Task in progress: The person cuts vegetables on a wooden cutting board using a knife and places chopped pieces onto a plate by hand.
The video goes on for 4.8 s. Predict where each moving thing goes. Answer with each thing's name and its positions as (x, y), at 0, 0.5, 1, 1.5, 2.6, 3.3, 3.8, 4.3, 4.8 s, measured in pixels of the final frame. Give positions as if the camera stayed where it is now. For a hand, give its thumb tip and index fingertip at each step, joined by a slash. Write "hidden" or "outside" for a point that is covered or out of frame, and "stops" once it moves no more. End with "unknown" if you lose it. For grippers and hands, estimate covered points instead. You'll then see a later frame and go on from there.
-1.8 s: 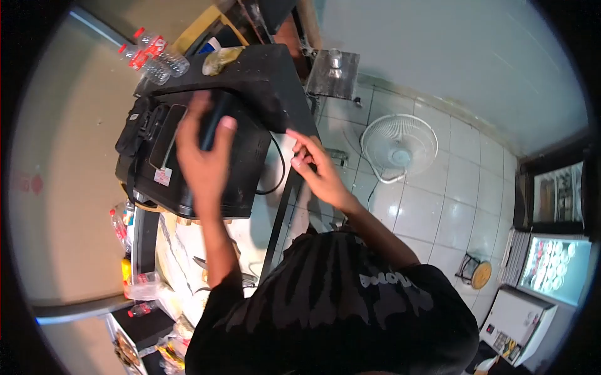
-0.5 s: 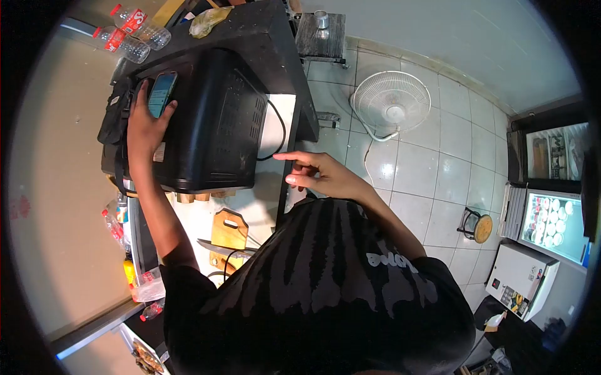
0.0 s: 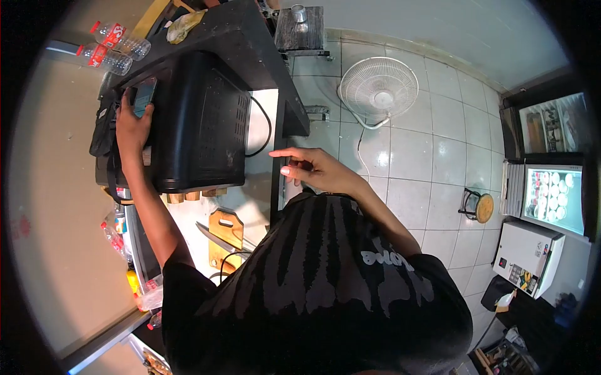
steel kitchen knife: (225, 244) (225, 244) (225, 244) (225, 244) (225, 244) (230, 244) (233, 307) (218, 269) (220, 253)
carrot chunk: (225, 223) (225, 223) (225, 223) (225, 223) (225, 223) (225, 223) (225, 223) (225, 223) (256, 240)
left hand: (149, 102)/(128, 85) (149, 103)/(124, 93) (153, 100)/(115, 92) (171, 89)/(117, 84) (231, 278)/(239, 260) (220, 263)/(211, 265) (219, 306)/(214, 304) (230, 308)/(219, 308) (226, 262)/(220, 263)
right hand: (284, 172)/(270, 154) (287, 182)/(273, 168) (291, 182)/(277, 165) (301, 161)/(287, 138) (251, 262)/(256, 262) (245, 247)/(229, 235) (259, 292)/(236, 296) (242, 254)/(219, 259) (240, 241)/(227, 239)

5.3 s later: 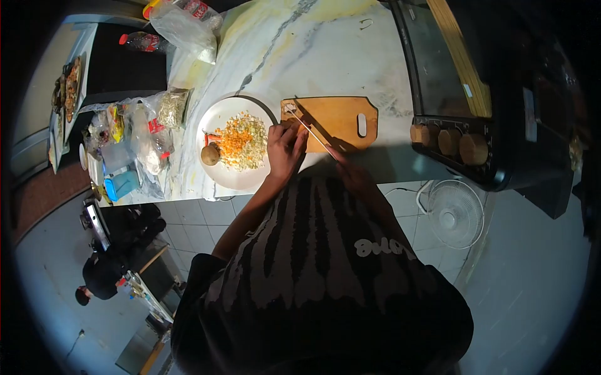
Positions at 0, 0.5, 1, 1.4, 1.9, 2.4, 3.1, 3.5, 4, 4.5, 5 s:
right hand: (336, 163)/(329, 143) (330, 169)/(324, 150) (326, 172)/(321, 150) (328, 170)/(322, 149) stops

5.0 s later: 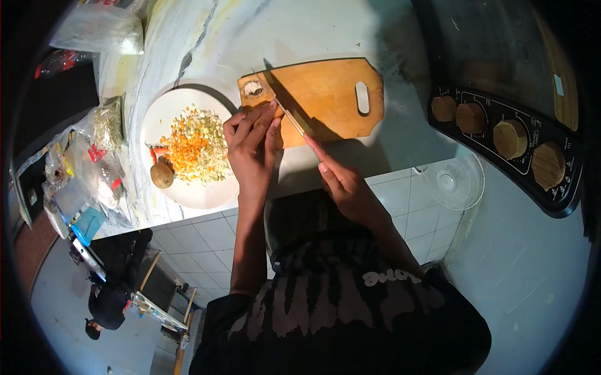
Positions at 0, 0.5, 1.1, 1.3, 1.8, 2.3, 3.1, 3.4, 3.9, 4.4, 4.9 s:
steel kitchen knife: (296, 124) (304, 121) (417, 117) (420, 120) (411, 128) (321, 142) (312, 149) (311, 144) (310, 131) (305, 140) (300, 142)
carrot chunk: (278, 112) (265, 117) (342, 92) (340, 95) (334, 96) stops
left hand: (276, 120)/(275, 104) (268, 120)/(264, 107) (352, 103)/(346, 86) (346, 94)/(341, 76) (290, 111)/(291, 93) (288, 120)/(286, 102) (287, 110)/(283, 103) (289, 108)/(282, 102) (284, 113)/(285, 97) (284, 115)/(279, 108) (283, 116)/(280, 110)
right hand: (322, 165)/(307, 142) (332, 164)/(320, 137) (410, 147)/(413, 115) (412, 151)/(417, 120) (402, 154)/(409, 117) (333, 172)/(329, 140) (333, 181)/(325, 151) (329, 174)/(323, 144) (323, 163)/(316, 133) (319, 173)/(316, 143) (315, 186)/(310, 157)

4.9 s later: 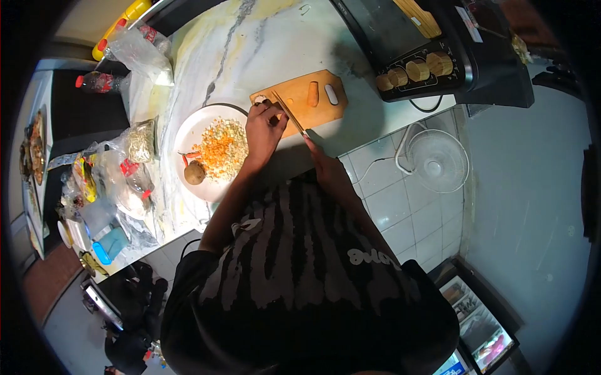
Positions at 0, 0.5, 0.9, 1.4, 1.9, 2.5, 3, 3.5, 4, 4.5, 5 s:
steel kitchen knife: (298, 126) (299, 125) (300, 124) (295, 118) (295, 120) (295, 119) (294, 120) (295, 123) (295, 123) (307, 122) (322, 139)
right hand: (314, 154)/(307, 134) (315, 154)/(307, 132) (318, 153)/(309, 133) (312, 151)/(304, 129) (313, 149)/(305, 129) (311, 147)/(303, 128) (310, 147)/(304, 126) (310, 147)/(305, 129) (309, 147)/(305, 128) (323, 142)/(321, 137) (339, 157)/(338, 148)

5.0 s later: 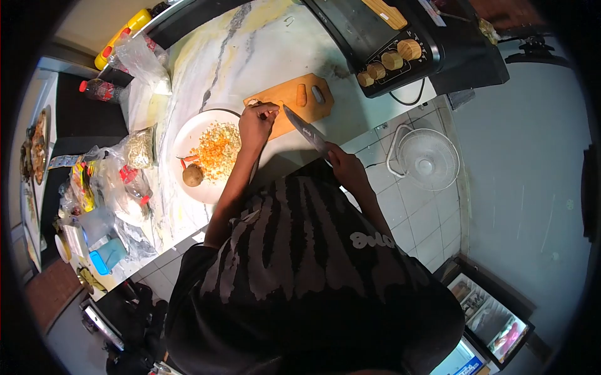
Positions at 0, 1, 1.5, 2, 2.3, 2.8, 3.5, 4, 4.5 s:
steel kitchen knife: (313, 136) (251, 162) (264, 149) (259, 161) (263, 152) (270, 147) (351, 96) (340, 90) (322, 98)
left hand: (277, 112)/(276, 106) (225, 162)/(210, 144) (241, 169)/(214, 147) (237, 164)/(202, 149) (222, 161)/(197, 149) (221, 159)/(197, 154) (246, 108)/(223, 105) (259, 118)/(251, 104) (245, 123)/(239, 105)
right hand: (330, 151)/(329, 144) (269, 164)/(263, 154) (275, 156)/(270, 161) (276, 157)/(270, 176) (278, 165)/(274, 168) (294, 151)/(288, 133) (362, 120)/(361, 114) (350, 115)/(347, 107) (331, 125)/(328, 119)

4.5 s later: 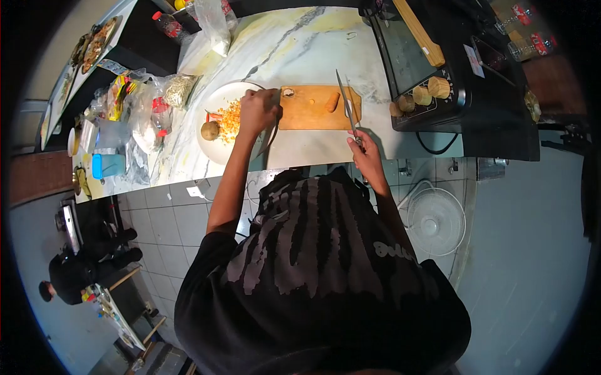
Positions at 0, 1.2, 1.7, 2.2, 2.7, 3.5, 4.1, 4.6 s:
steel kitchen knife: (349, 111) (340, 108) (338, 113) (316, 127) (309, 129) (312, 120) stops
left hand: (274, 105)/(276, 88) (240, 107)/(241, 89) (309, 99)/(316, 92) (305, 111)/(303, 105) stops
right hand: (347, 137)/(348, 132) (331, 127)/(334, 123) (329, 134)/(336, 124) (318, 158)/(326, 139) (309, 167)/(314, 141) (315, 156)/(319, 132) (311, 149)/(316, 128) (312, 147)/(317, 124)

